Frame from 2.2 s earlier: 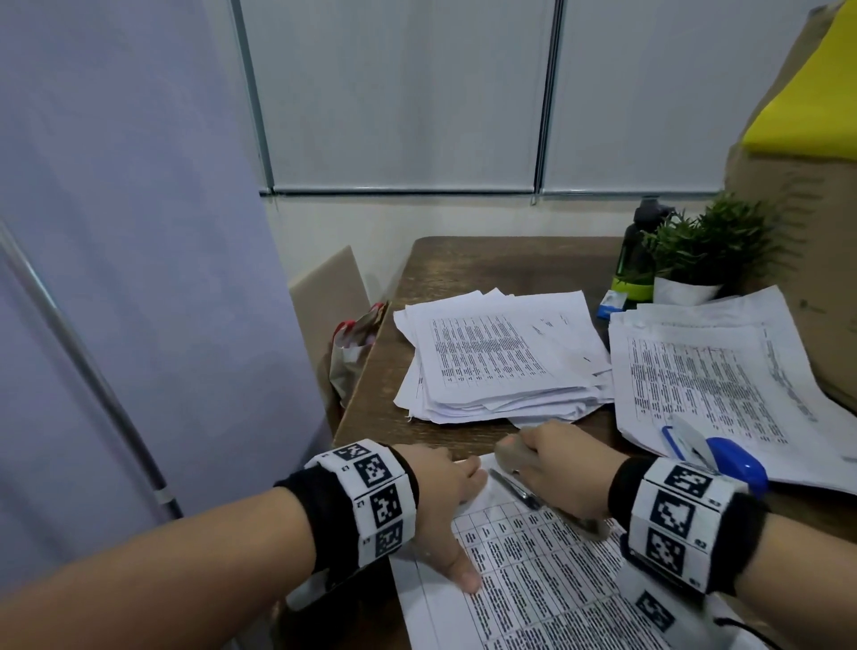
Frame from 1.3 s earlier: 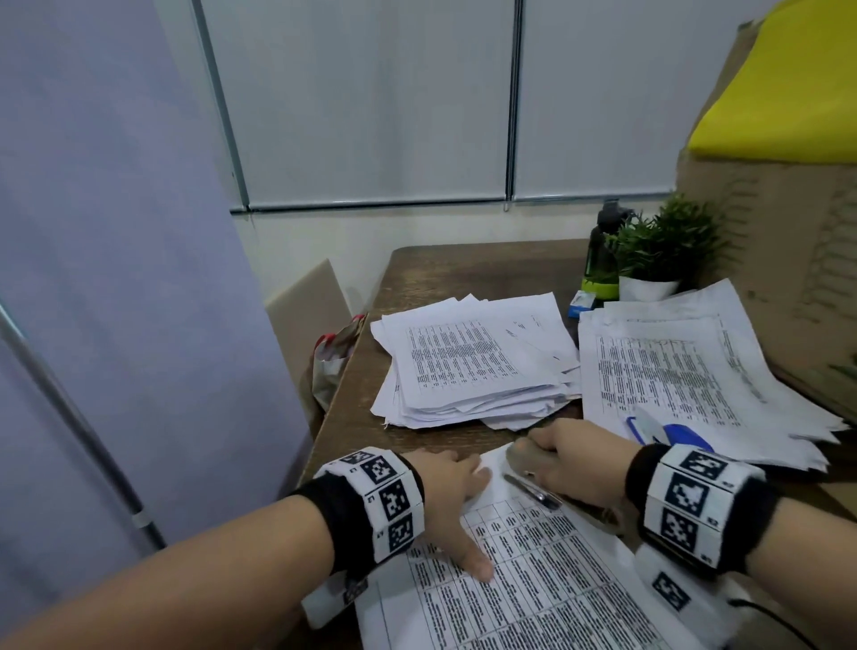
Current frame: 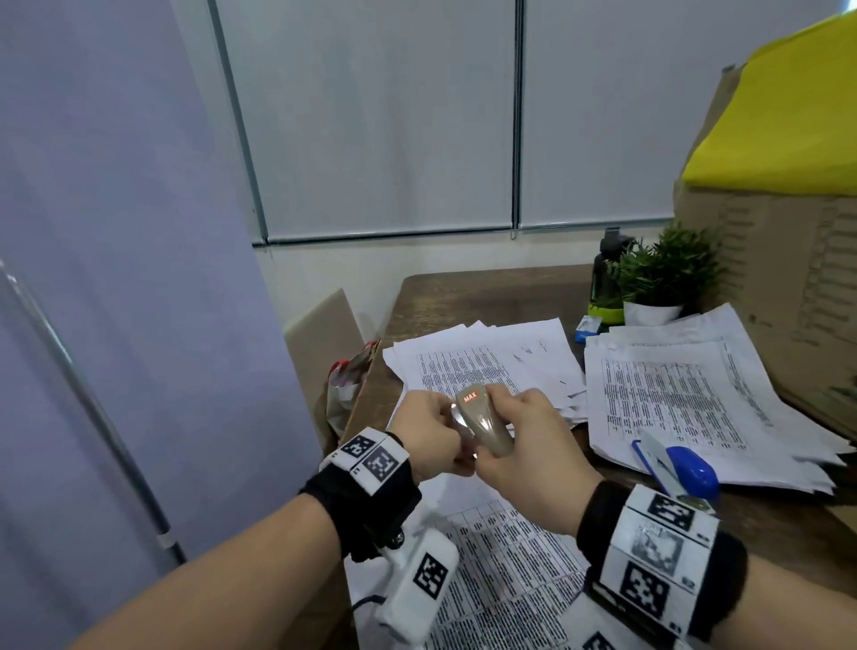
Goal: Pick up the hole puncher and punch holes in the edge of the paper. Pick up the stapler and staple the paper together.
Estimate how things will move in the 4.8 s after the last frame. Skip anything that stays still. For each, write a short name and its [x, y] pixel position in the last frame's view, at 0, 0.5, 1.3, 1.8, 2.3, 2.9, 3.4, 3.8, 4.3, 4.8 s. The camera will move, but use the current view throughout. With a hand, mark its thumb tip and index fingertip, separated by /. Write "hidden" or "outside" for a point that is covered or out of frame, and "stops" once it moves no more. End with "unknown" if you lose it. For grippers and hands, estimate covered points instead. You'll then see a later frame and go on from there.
beige metal hole puncher: [485, 426] [387, 457] [496, 403] [684, 416] [710, 452] [720, 450] stops
blue and white stapler: [676, 469] [676, 469] [676, 469] [676, 469] [676, 469] [662, 351] [629, 460] [638, 352] [644, 372] [643, 367]
printed paper set with table: [495, 576] [495, 576] [458, 580] [556, 552] [583, 527] [569, 513] [561, 487] [547, 376] [561, 349] [563, 351]
left hand: [458, 454]/[471, 443] [315, 421]/[320, 430] [383, 481]/[357, 486] [462, 461]/[458, 446] [468, 433]/[464, 421] [442, 412]/[434, 399] [452, 382]/[437, 374] [443, 319]/[452, 313] [483, 298]/[463, 280] [462, 292]/[450, 275]
right hand: [479, 443]/[471, 410] [387, 468]/[396, 456] [506, 411]/[481, 385] [665, 386]/[692, 424] [674, 402]/[690, 420] [659, 353]/[647, 351] [620, 475]/[584, 450] [621, 367]/[604, 351] [627, 391]/[594, 337] [629, 384]/[599, 332]

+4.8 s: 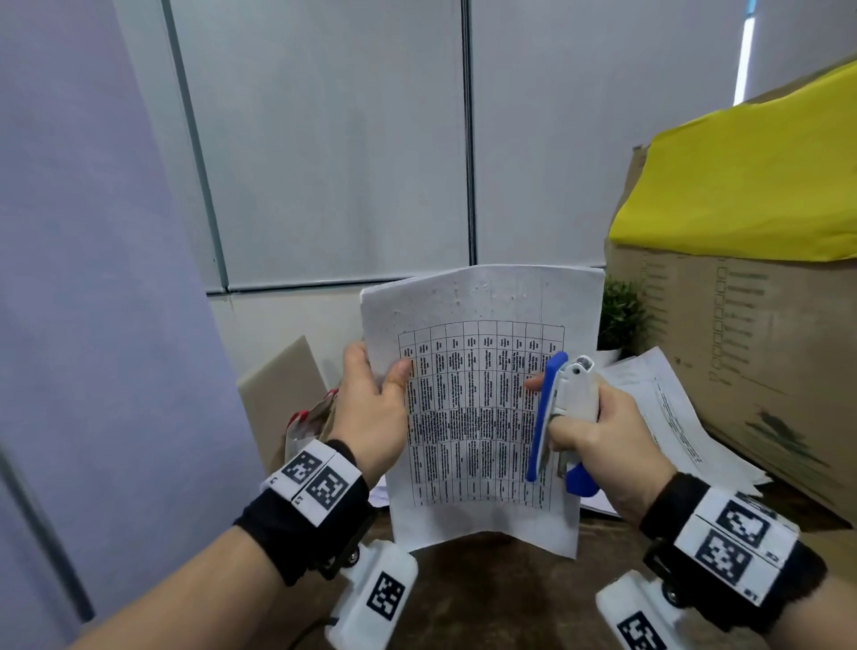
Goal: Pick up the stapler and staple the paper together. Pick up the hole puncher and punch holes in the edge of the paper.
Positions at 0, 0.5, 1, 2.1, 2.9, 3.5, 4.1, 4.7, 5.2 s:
beige metal hole puncher: [648, 489] [648, 489] [648, 489] [648, 489] [648, 489] [648, 489] [648, 489] [639, 473] [632, 461]
blue and white stapler: [564, 418] [594, 362] [556, 226] [558, 349] [656, 363] [657, 416] [584, 411] [604, 510] [604, 510]
printed paper set with table: [479, 413] [470, 413] [509, 451] [436, 514] [607, 358] [615, 403] [643, 387] [624, 421] [624, 421]
printed paper set with table: [424, 417] [424, 417] [424, 417] [424, 417] [424, 417] [437, 418] [441, 438] [447, 552] [453, 576]
left hand: [404, 352]/[392, 337] [395, 349]/[403, 338] [423, 358]/[432, 352] [364, 436]/[368, 436] [450, 469]/[444, 451] [441, 461]/[438, 467] [428, 451]/[429, 465] [474, 539]/[446, 548] [435, 646]/[428, 588]
right hand: [554, 434]/[529, 385] [577, 372]/[568, 356] [510, 213]/[536, 209] [530, 325]/[532, 334] [641, 349]/[650, 352] [632, 412]/[645, 412] [574, 432]/[581, 419] [580, 459]/[597, 456] [630, 460]/[632, 467]

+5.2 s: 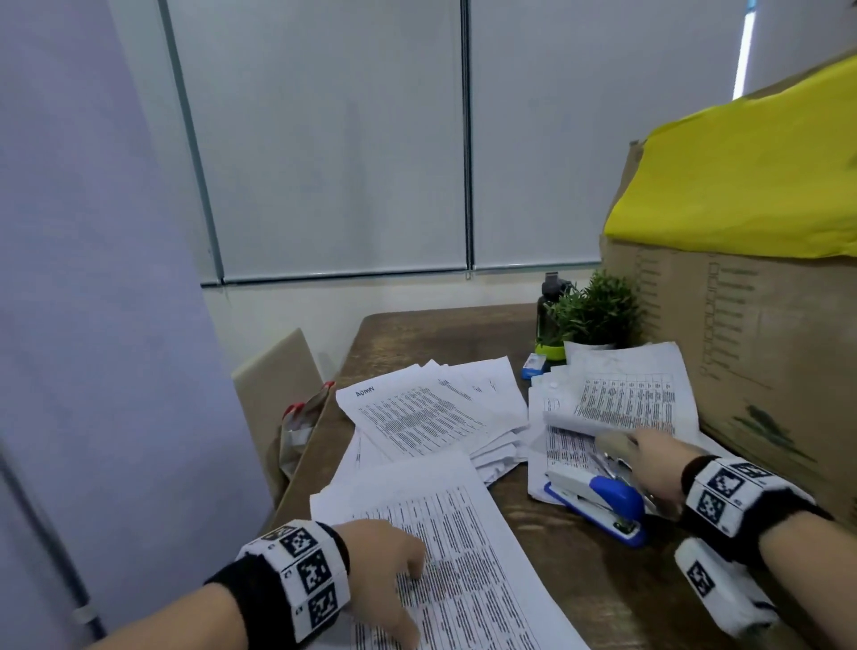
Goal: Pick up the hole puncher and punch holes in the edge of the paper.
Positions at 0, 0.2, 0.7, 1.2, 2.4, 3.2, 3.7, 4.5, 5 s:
beige metal hole puncher: [620, 453] [595, 397] [449, 533] [389, 534] [395, 535] [474, 566] [453, 550] [486, 540] [474, 508]
printed paper set with table: [442, 563] [443, 579] [463, 607] [470, 649] stops
left hand: [424, 631]/[418, 575] [415, 605]/[413, 544] [374, 638]/[358, 531] [370, 643]/[344, 522] outside/[369, 543] outside/[427, 545] outside/[426, 544] outside/[448, 533] outside/[447, 539]
right hand: [619, 452]/[621, 459] [601, 400]/[595, 374] [437, 523]/[438, 497] [391, 528]/[392, 536] [388, 517]/[391, 526] [472, 557]/[477, 561] [450, 533]/[446, 531] [469, 521]/[477, 535] [461, 488]/[462, 488]

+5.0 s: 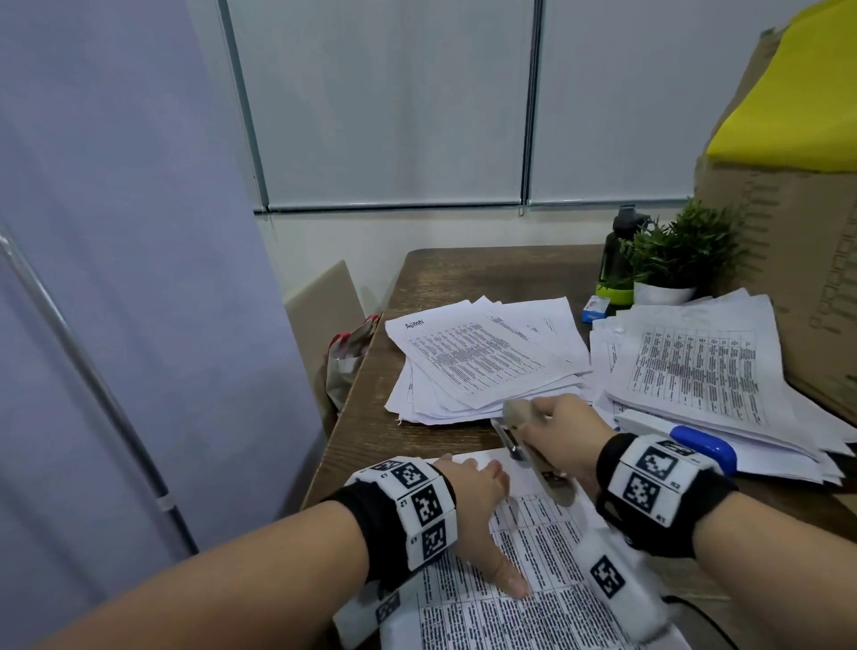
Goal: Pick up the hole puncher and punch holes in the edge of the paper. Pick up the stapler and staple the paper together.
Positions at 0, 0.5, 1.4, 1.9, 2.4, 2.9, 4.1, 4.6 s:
beige metal hole puncher: [534, 446] [466, 418] [351, 451] [444, 449] [702, 381] hidden hidden hidden
blue and white stapler: [680, 441] [680, 441] [680, 441] [680, 441] [680, 441] [670, 453] [642, 350] [651, 344]
printed paper set with table: [516, 583] [516, 583] [516, 583] [516, 583] [515, 569] [502, 505] [522, 400] [522, 351]
left hand: [522, 583]/[507, 473] [452, 436]/[445, 406] [311, 429]/[312, 430] [300, 416]/[311, 420] [422, 487]/[411, 470] [462, 374]/[449, 357] [428, 326]/[430, 315] [461, 272]/[436, 252]
right hand: [526, 425]/[525, 425] [458, 416]/[440, 395] [336, 454]/[343, 438] [435, 450]/[429, 435] [691, 377]/[701, 347] [663, 405]/[694, 427] [650, 379]/[623, 357] [663, 378]/[621, 318]

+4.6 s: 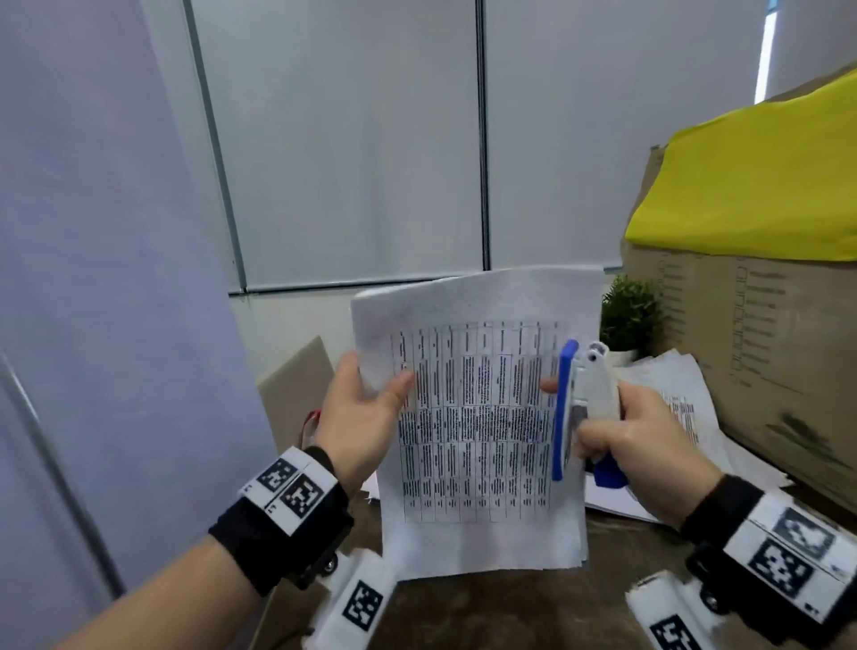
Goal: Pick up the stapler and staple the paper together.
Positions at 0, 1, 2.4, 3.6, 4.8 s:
blue and white stapler: [585, 410] [553, 418] [491, 229] [569, 418] [653, 408]
printed paper set with table: [479, 422] [472, 418] [545, 466] [497, 459] [620, 413]
left hand: [410, 361]/[389, 344] [397, 357]/[393, 341] [474, 374]/[475, 355] [415, 386]/[429, 383] [503, 467]/[491, 452]
right hand: [577, 446]/[545, 394] [543, 450]/[529, 419] [459, 205]/[482, 255] [543, 381]/[542, 410] [630, 400]/[650, 412]

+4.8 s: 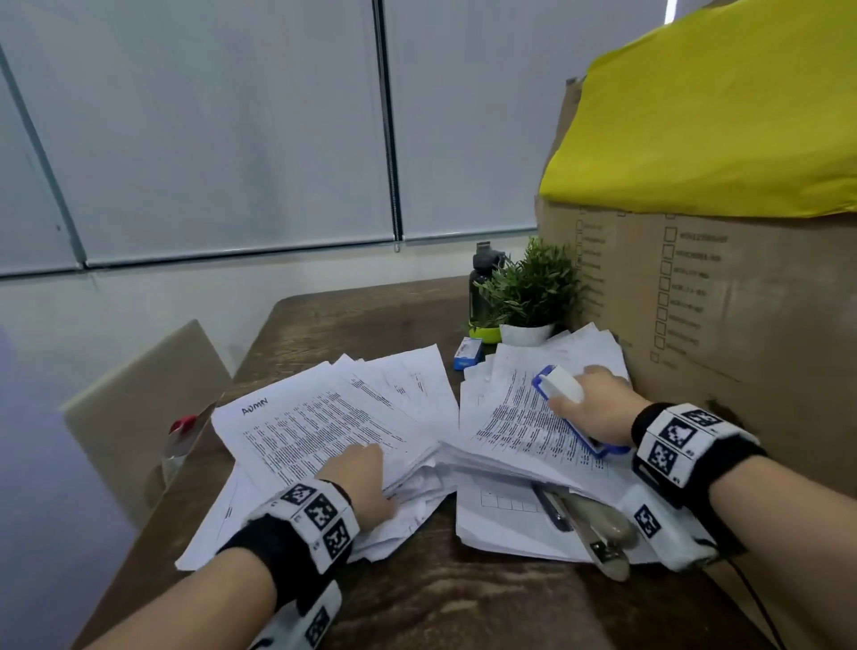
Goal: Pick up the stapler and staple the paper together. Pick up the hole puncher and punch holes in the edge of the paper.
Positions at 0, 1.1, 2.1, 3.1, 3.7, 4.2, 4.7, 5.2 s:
beige metal hole puncher: [589, 525] [570, 495] [475, 511] [359, 641] [314, 635] [306, 623] [311, 586] [367, 614]
blue and white stapler: [573, 406] [524, 549] stops
printed paper set marked Admin: [315, 432] [312, 457] outside outside outside stops
left hand: [394, 501]/[379, 480] [291, 493]/[291, 512] outside outside/[232, 626] outside outside outside outside/[300, 599]
right hand: [547, 396]/[569, 409] [569, 509]/[566, 489] [470, 527]/[444, 473] outside [281, 643]/[293, 639] [281, 629]/[278, 647] [259, 576]/[284, 586] [324, 614]/[356, 631]

